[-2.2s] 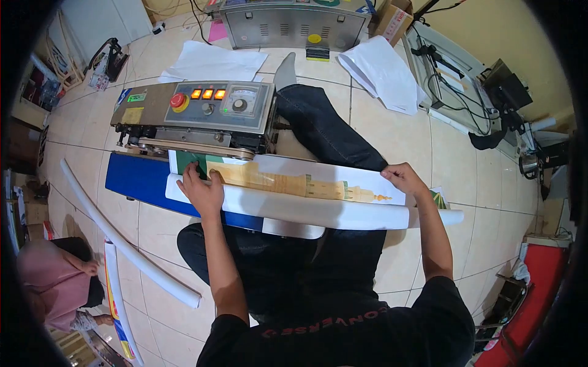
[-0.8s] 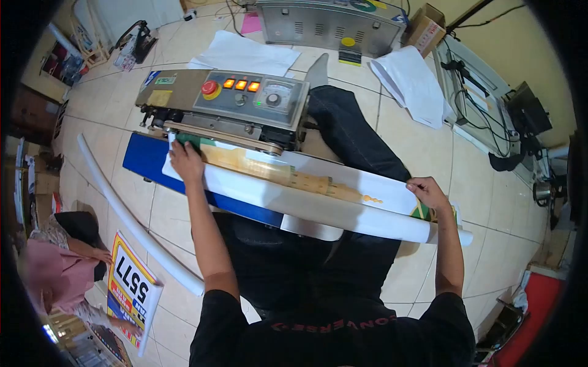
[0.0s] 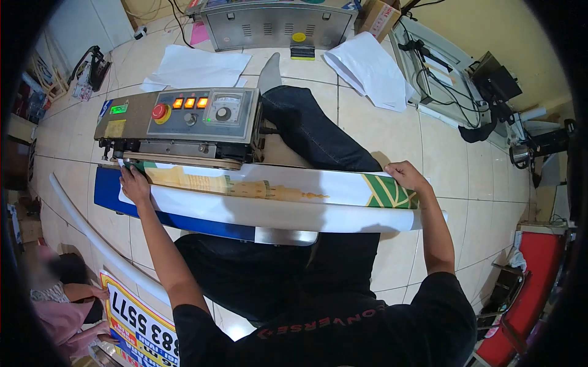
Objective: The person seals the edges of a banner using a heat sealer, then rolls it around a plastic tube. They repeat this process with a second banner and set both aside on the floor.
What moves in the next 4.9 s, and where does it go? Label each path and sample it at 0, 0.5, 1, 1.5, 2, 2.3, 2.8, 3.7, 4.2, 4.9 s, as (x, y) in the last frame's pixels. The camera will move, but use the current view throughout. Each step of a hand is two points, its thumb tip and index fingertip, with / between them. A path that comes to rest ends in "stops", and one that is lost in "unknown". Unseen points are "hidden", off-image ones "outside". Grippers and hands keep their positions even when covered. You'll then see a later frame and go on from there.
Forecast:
green and white banner with gold minaret: (264, 197) (251, 198) (240, 197) (243, 195) (249, 191) (244, 198) (222, 194) (219, 192) (208, 194) (204, 193)
left hand: (132, 166)/(123, 166) (126, 165)/(117, 165) (116, 165)/(110, 165) (107, 165)/(103, 164) (179, 197)/(173, 185) (315, 235)/(308, 204) (314, 222)/(299, 203) (346, 229)/(349, 205) (340, 238)/(331, 211) (192, 124)/(182, 113)
right hand: (386, 170)/(388, 174) (433, 182)/(443, 186) (324, 175)/(321, 166) (393, 183)/(391, 182) (409, 183)/(406, 184) (400, 180)/(398, 180) (391, 179)/(389, 180) (375, 177)/(373, 179) (362, 175)/(361, 179) (343, 174)/(345, 177)

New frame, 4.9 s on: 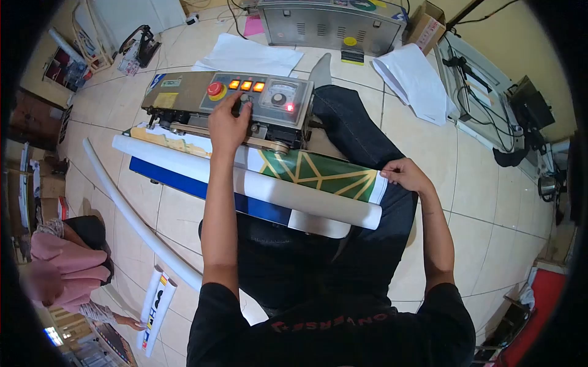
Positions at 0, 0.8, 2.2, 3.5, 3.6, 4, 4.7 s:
green and white banner with gold minaret: (246, 172) (240, 172) (203, 162) (197, 161) (196, 161) (191, 160) (179, 162)
left hand: (248, 104)/(239, 93) (247, 102)/(240, 95) (247, 102)/(237, 96) (247, 101)/(239, 94) (247, 102)/(238, 95) (248, 102)/(238, 95) (274, 192)/(252, 174)
right hand: (381, 174)/(383, 177) (362, 169)/(364, 172) (339, 164)/(346, 159) (315, 157)/(325, 158) (315, 157)/(324, 159) (315, 158)/(325, 160) (304, 145)/(304, 138)

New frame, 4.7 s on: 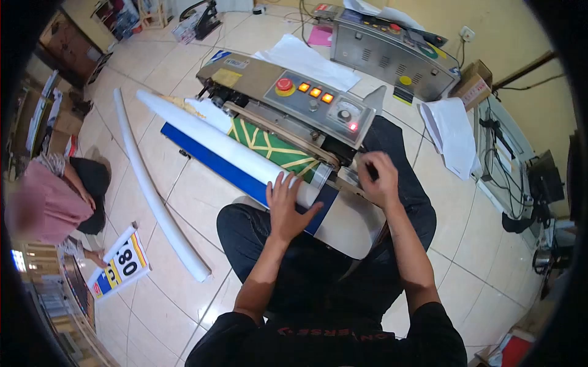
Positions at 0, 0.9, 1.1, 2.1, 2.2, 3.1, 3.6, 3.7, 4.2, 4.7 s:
green and white banner with gold minaret: (230, 142) (220, 139) (217, 138) (211, 129) (209, 128) (197, 123) (195, 122) (194, 120) (191, 118) (184, 117)
left hand: (315, 200)/(300, 177) (298, 194)/(290, 172) (292, 191)/(284, 168) (271, 176)/(264, 154) (269, 175)/(263, 153) (252, 164)/(246, 144) (243, 158)/(237, 140) (240, 157)/(234, 139) (225, 155)/(222, 134) (218, 149)/(207, 128)
right hand: (358, 165)/(360, 159) (311, 109)/(310, 100) (312, 108)/(311, 99) (311, 110)/(312, 95) (312, 110)/(313, 96) (520, 93)/(521, 68) unknown

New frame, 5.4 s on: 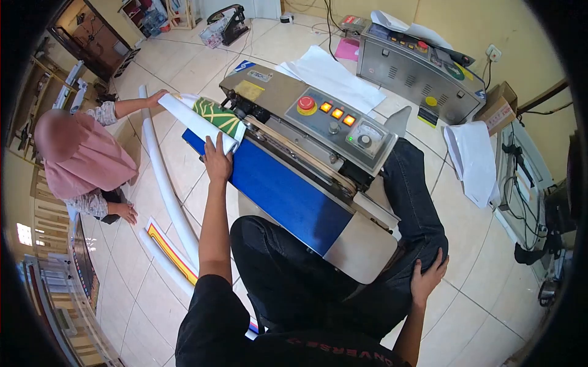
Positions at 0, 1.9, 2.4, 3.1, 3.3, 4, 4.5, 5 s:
green and white banner with gold minaret: (200, 117) (100, 186) (100, 186) (100, 186) (100, 186) (100, 186) hidden hidden
white rolled banner with lantern and mosque print: (170, 200) (170, 200) (170, 200) (170, 200) (170, 200) (186, 256) outside outside
yellow and blue banner with phone number: (173, 262) (205, 298) (388, 366) (428, 342) (456, 331) (484, 295) stops
left hand: (229, 154)/(218, 133) (216, 307)/(208, 302) (235, 280)/(232, 274) (245, 300)/(242, 300) (234, 284)/(229, 282) (256, 351)/(244, 344) (220, 258)/(223, 253) (262, 213)/(263, 205)
right hand: (421, 262)/(442, 248) (429, 201)/(413, 187) (391, 341)/(392, 340) (395, 350)/(406, 358) (440, 335)/(444, 342) (416, 335)/(426, 337) outside outside

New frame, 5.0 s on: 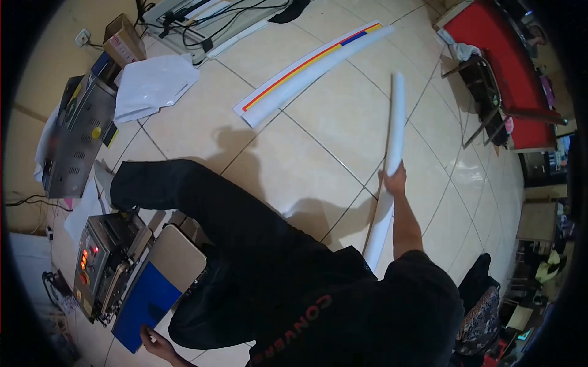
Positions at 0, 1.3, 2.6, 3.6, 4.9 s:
white rolled banner with lantern and mosque print: (389, 193) (396, 190) (416, 158) (390, 183) (390, 142)
yellow and blue banner with phone number: (308, 72) (308, 72) (301, 29) (324, 40) (324, 40)
left hand: (146, 331)/(143, 327) (195, 209)/(197, 191) (255, 69)/(255, 51) (296, 91)/(313, 83) (322, 122)/(330, 119)
right hand: (381, 174)/(401, 160) (368, 204)/(382, 183) (407, 207)/(417, 192) (410, 233)/(417, 223) (380, 177)/(383, 159)

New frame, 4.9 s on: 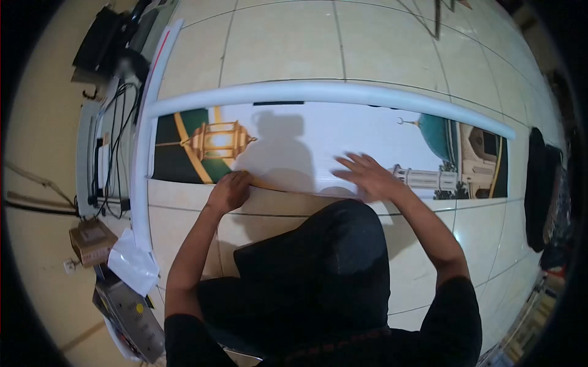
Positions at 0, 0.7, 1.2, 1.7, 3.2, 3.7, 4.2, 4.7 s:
white rolled banner with lantern and mosque print: (335, 138) (337, 130) (311, 143) (305, 145) (322, 156) (324, 162) (319, 131) (323, 106)
left hand: (245, 189)/(249, 178) (229, 157)/(229, 149) (222, 211)/(228, 192) (201, 192)/(205, 184) (218, 192)/(222, 178) (279, 194)/(285, 171) (254, 199)/(252, 178) (231, 161)/(231, 134)
right hand: (359, 188)/(345, 166) (462, 163)/(464, 151) (450, 187)/(447, 177) (470, 186)/(468, 179) (446, 191)/(438, 179) (364, 160)/(354, 139) (386, 192)/(378, 164) (418, 157)/(407, 131)

